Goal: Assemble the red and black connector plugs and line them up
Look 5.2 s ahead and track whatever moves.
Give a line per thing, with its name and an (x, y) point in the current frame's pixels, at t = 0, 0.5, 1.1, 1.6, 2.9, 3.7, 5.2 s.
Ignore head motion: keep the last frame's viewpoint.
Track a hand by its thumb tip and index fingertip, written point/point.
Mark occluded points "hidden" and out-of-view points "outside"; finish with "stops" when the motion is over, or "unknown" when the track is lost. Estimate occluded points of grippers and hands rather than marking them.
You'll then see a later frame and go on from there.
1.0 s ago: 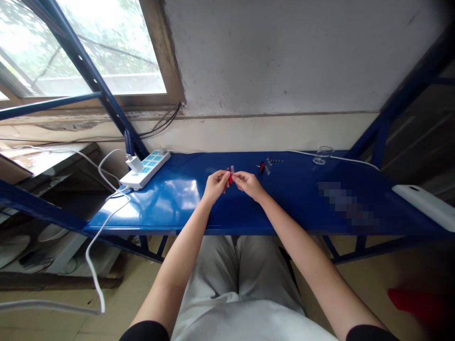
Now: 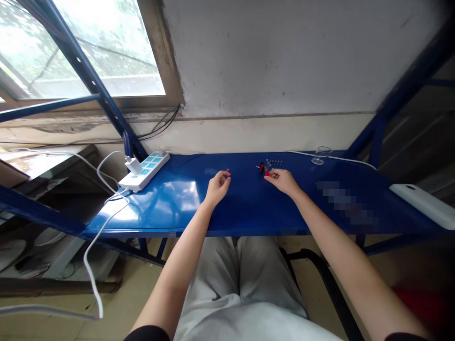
left hand: (231, 178)/(231, 177) (231, 179)/(231, 178) (231, 179)/(232, 179) (231, 179)/(232, 179) (230, 173)/(230, 164) (230, 171)/(231, 169) (229, 170)/(229, 176)
right hand: (265, 177)/(268, 178) (261, 176)/(265, 179) (262, 177)/(264, 179) (266, 177)/(267, 179) (269, 183)/(272, 180) (238, 166)/(239, 179) (232, 176)/(231, 175)

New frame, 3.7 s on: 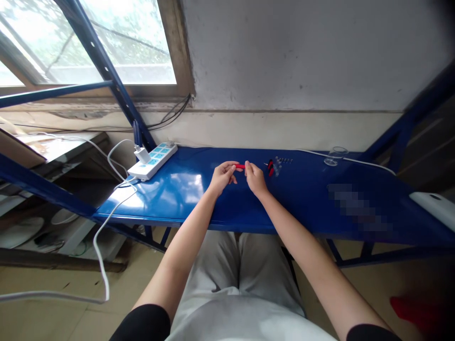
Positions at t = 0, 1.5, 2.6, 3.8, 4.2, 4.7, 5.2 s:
red connector plug: (240, 167) (237, 171) (254, 176) (270, 177) (270, 177) (270, 177) (266, 176)
clear plastic sleeve: hidden (236, 164) hidden (277, 177) stops
left hand: (237, 166)/(238, 165) (237, 165)/(236, 171) (232, 166)/(235, 169) (235, 169)/(237, 172) (234, 170)/(237, 172) (238, 166)/(240, 165) (270, 183)/(278, 169)
right hand: (247, 162)/(246, 175) (239, 171)/(238, 170) (252, 180)/(256, 181) (277, 180)/(276, 178) (275, 180)/(277, 181) (277, 181)/(280, 178) (279, 181)/(280, 178)

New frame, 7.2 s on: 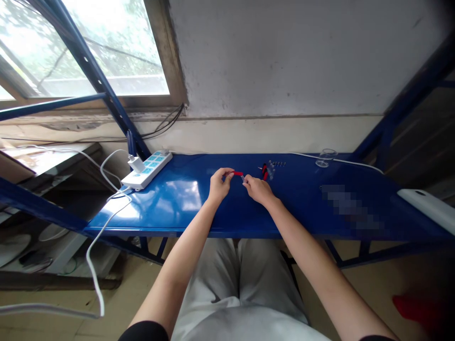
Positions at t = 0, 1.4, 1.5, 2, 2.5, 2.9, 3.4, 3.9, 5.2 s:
red connector plug: (238, 174) (238, 179) (238, 177) (235, 175) (205, 175) stops
clear plastic sleeve: (244, 177) hidden hidden (241, 180) hidden hidden hidden hidden (207, 180)
left hand: (232, 173)/(234, 172) (241, 179)/(239, 178) (241, 179)/(239, 179) (242, 179)/(237, 182) (207, 180)/(205, 181) (207, 179)/(204, 180) (209, 181)/(205, 182) (217, 185)/(212, 185) (260, 177)/(262, 176)
right hand: (245, 184)/(245, 183) (241, 183)/(243, 183) (242, 183)/(243, 183) (242, 184)/(240, 180) (243, 184)/(239, 180) (244, 184)/(239, 181) (244, 184)/(239, 181) (279, 170)/(279, 165) (270, 179)/(272, 178)

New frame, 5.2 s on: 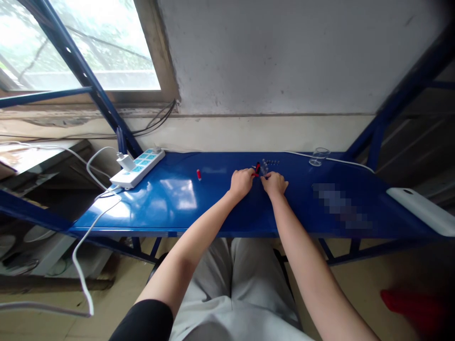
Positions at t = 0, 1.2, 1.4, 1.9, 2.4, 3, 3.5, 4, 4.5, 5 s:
red connector plug: (255, 174) (251, 175) (250, 179) (248, 179) (246, 176) (206, 174) stops
clear plastic sleeve: (264, 174) hidden hidden hidden hidden hidden hidden hidden (205, 179) (205, 179)
left hand: (253, 175)/(255, 175) (247, 176)/(251, 170) (249, 177)/(252, 175) (246, 179)/(248, 174) (218, 156)/(221, 156) (178, 167)/(181, 166) (178, 169)/(180, 168) (178, 169)/(181, 168) (178, 167)/(182, 167) (252, 177)/(255, 162)
right hand: (263, 177)/(265, 177) (252, 182)/(253, 184) (250, 182)/(252, 183) (248, 181)/(250, 183) (242, 180)/(246, 183) (205, 179)/(206, 179) (205, 179)/(206, 179) (204, 180)/(206, 180) (223, 166)/(221, 166) (274, 172)/(273, 171)

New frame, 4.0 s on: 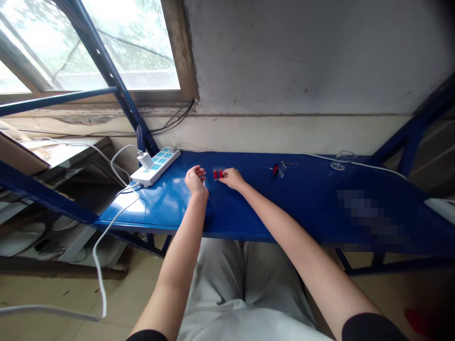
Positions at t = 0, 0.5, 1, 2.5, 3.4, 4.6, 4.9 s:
black connector plug: (275, 172) (275, 172) (275, 172) (262, 175) (264, 179) (250, 175) (231, 175)
clear plastic sleeve: (282, 173) (282, 173) (282, 173) (271, 179) (268, 181) hidden hidden
left hand: (196, 168)/(198, 167) (197, 166)/(200, 167) (272, 179)/(275, 163) (259, 176)/(259, 174) (264, 177)/(262, 176) (215, 160)/(219, 167) (201, 164)/(207, 170)
right hand: (220, 180)/(221, 180) (241, 166)/(239, 166) (293, 175)/(292, 174) (269, 183)/(269, 184) (266, 182)/(267, 182) (247, 182)/(252, 184) (231, 181)/(233, 181)

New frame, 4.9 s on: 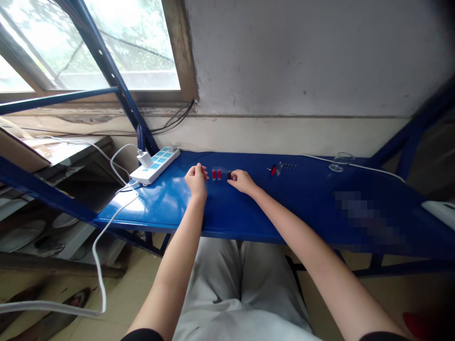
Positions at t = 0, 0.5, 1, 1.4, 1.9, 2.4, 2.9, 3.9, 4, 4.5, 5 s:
red connector plug: (273, 171) (273, 171) (273, 171) (273, 171) (273, 171) hidden hidden (253, 175) (253, 176) (255, 176) (259, 180)
left hand: (200, 164)/(205, 170) (201, 165)/(205, 170) (201, 165)/(205, 170) (239, 173)/(239, 182) (271, 180)/(274, 165) (273, 175)/(276, 172) (266, 175)/(268, 176) (246, 176)/(247, 176) (247, 176)/(248, 176) (250, 177)/(253, 175) (251, 184)/(260, 177)
right hand: (229, 181)/(232, 181) (225, 180)/(226, 180) (229, 178)/(229, 172) (304, 157)/(299, 162) (283, 176)/(283, 174) (278, 176)/(280, 175) (277, 174)/(279, 174) (261, 182)/(261, 183) stops

